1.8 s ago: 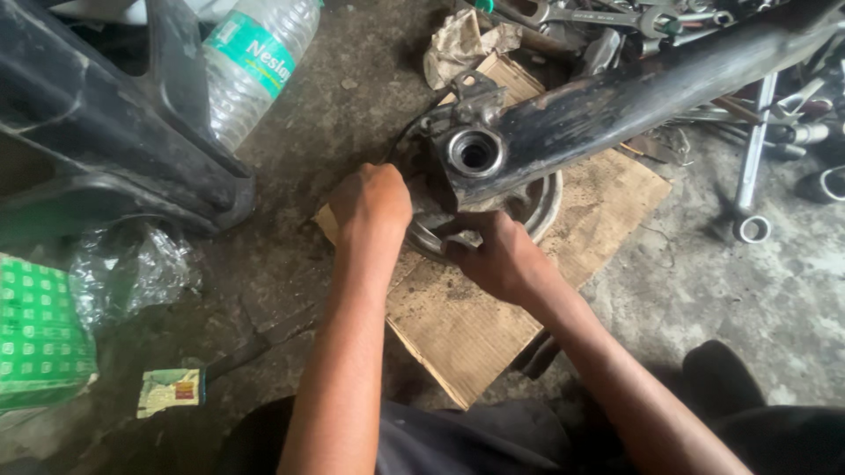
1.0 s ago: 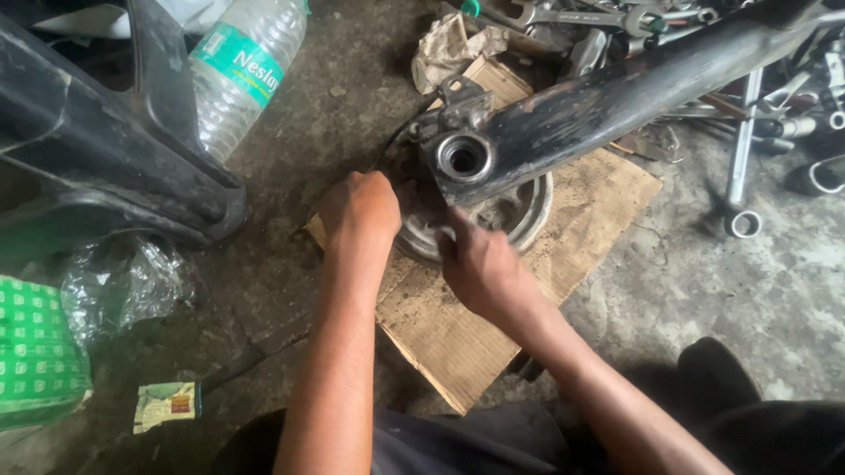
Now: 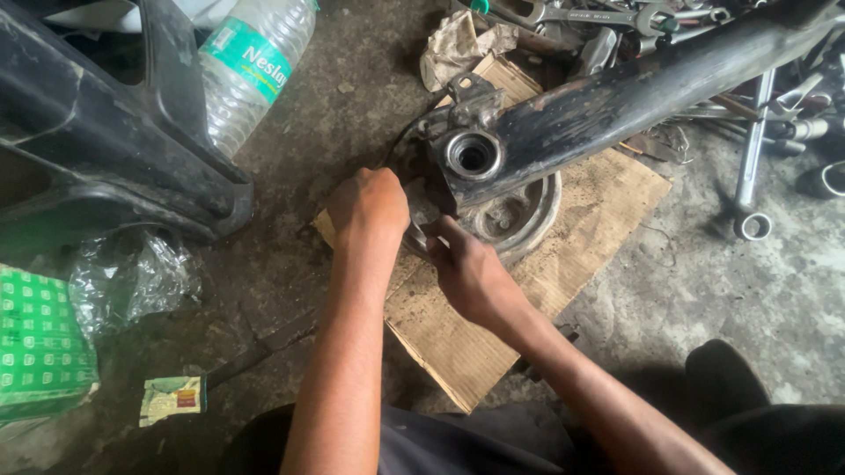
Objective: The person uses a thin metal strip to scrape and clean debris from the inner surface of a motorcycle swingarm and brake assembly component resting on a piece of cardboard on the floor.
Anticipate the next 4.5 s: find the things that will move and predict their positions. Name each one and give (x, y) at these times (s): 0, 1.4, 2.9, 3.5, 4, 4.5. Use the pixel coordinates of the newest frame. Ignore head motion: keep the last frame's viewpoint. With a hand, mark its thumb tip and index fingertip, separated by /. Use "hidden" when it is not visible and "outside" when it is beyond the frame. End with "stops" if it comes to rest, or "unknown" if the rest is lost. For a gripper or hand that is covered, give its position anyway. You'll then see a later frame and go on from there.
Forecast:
right hand: (441, 234)/(430, 230) (433, 235)/(427, 226) (466, 244)/(450, 208) (467, 256)/(455, 207) (461, 245)/(466, 227) (482, 237)/(476, 214)

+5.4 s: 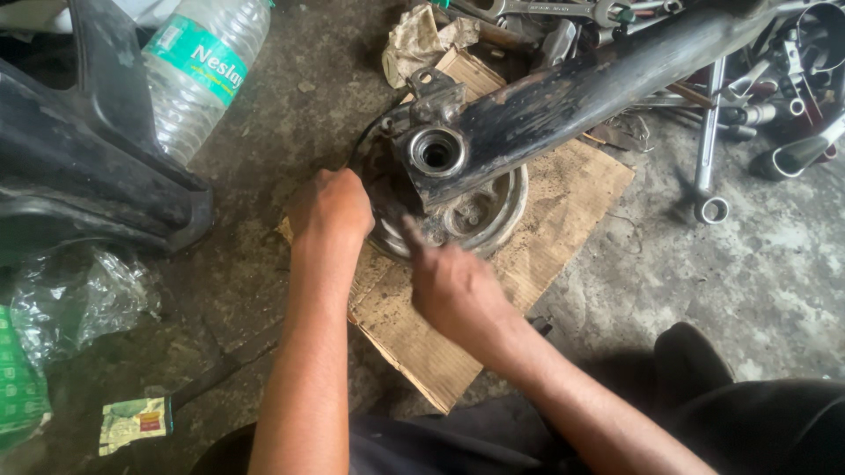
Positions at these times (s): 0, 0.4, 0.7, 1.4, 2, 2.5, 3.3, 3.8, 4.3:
right hand: (441, 262)/(416, 213) (442, 269)/(420, 217) (432, 279)/(410, 219) (439, 284)/(417, 223) (437, 277)/(413, 217) (441, 275)/(418, 212) (439, 275)/(418, 211) (432, 267)/(415, 211) (434, 276)/(411, 218)

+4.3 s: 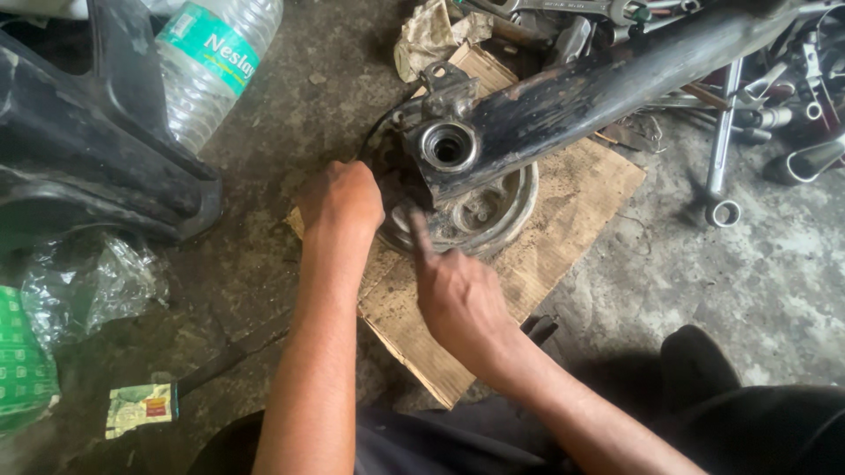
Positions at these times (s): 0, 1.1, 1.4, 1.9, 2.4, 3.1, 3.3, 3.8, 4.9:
right hand: (445, 267)/(424, 208) (447, 255)/(425, 204) (445, 259)/(418, 213) (449, 257)/(423, 204) (449, 268)/(422, 208) (456, 255)/(434, 205) (446, 266)/(419, 217) (449, 255)/(423, 207) (422, 232)/(411, 216)

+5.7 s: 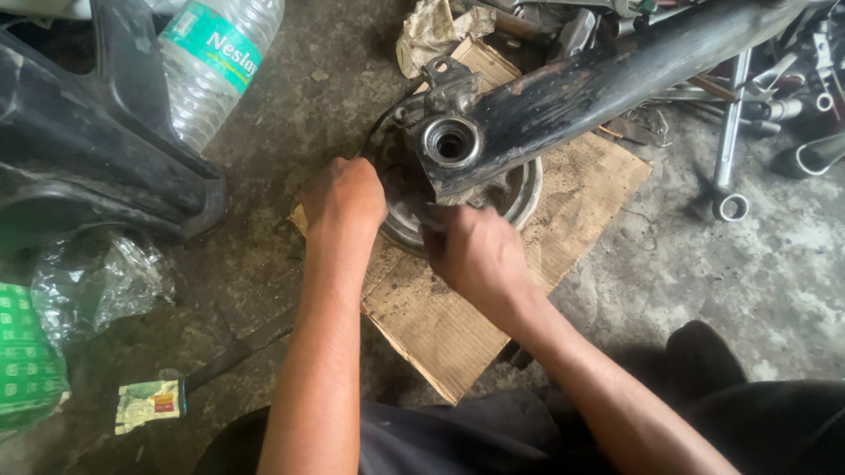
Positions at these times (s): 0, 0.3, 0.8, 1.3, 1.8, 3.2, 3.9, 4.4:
thin metal strip: (430, 223) (429, 229) (418, 226) (431, 230) (445, 222) (432, 214) (447, 228) (454, 225)
right hand: (428, 232)/(417, 212) (429, 234)/(424, 216) (408, 233)/(428, 222) (408, 230)/(401, 218) (426, 228)/(421, 225) (433, 215)/(429, 209) (437, 236)/(432, 229) (447, 238)/(444, 229)

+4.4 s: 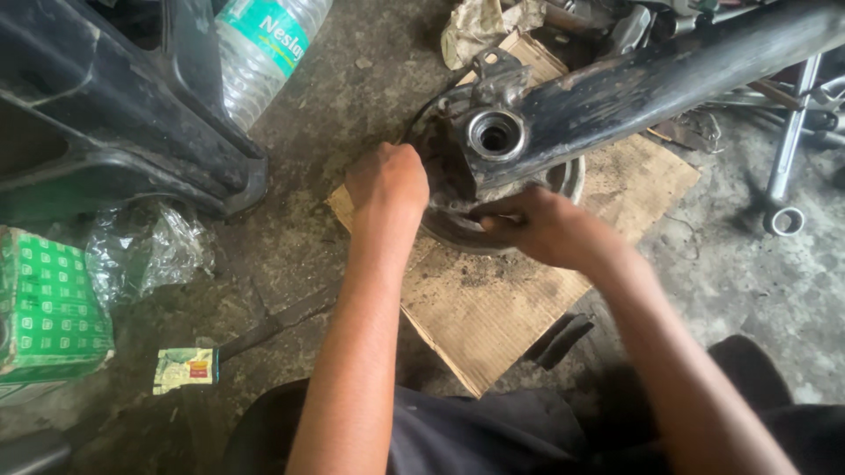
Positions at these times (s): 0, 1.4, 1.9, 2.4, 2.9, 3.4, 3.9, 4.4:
thin metal strip: (494, 218) (479, 222) (468, 213) (465, 206) (473, 213) (472, 208) (472, 210) (478, 214)
left hand: (397, 165)/(395, 166) (394, 147)/(402, 168) (407, 154)/(404, 158) (407, 163)/(408, 167) (401, 156)/(401, 168) (398, 153)/(400, 172) (400, 166)/(398, 170) (401, 156)/(403, 174)
right hand: (487, 230)/(482, 221) (486, 232)/(496, 223) (472, 226)/(480, 213) (472, 229)/(478, 219) (478, 240)/(483, 240) (478, 237)/(484, 234) (480, 234)/(484, 223) (483, 236)/(489, 240)

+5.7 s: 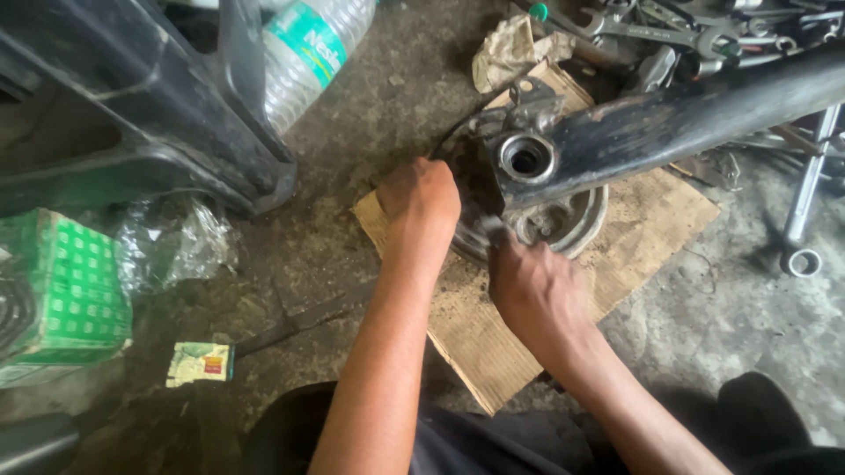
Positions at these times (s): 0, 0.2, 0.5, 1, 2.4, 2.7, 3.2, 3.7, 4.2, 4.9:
thin metal strip: (492, 227) (491, 225) (493, 226) (507, 213) (500, 226) (505, 231) (522, 231) (522, 237) (507, 239) (498, 244)
right hand: (497, 245)/(507, 240) (497, 247)/(507, 252) (503, 247)/(507, 251) (503, 239)/(518, 214) (515, 255)/(507, 219) (512, 248)/(510, 217) (520, 233)/(523, 231) (512, 239)/(520, 220) (502, 244)/(503, 227) (497, 279)/(500, 241)

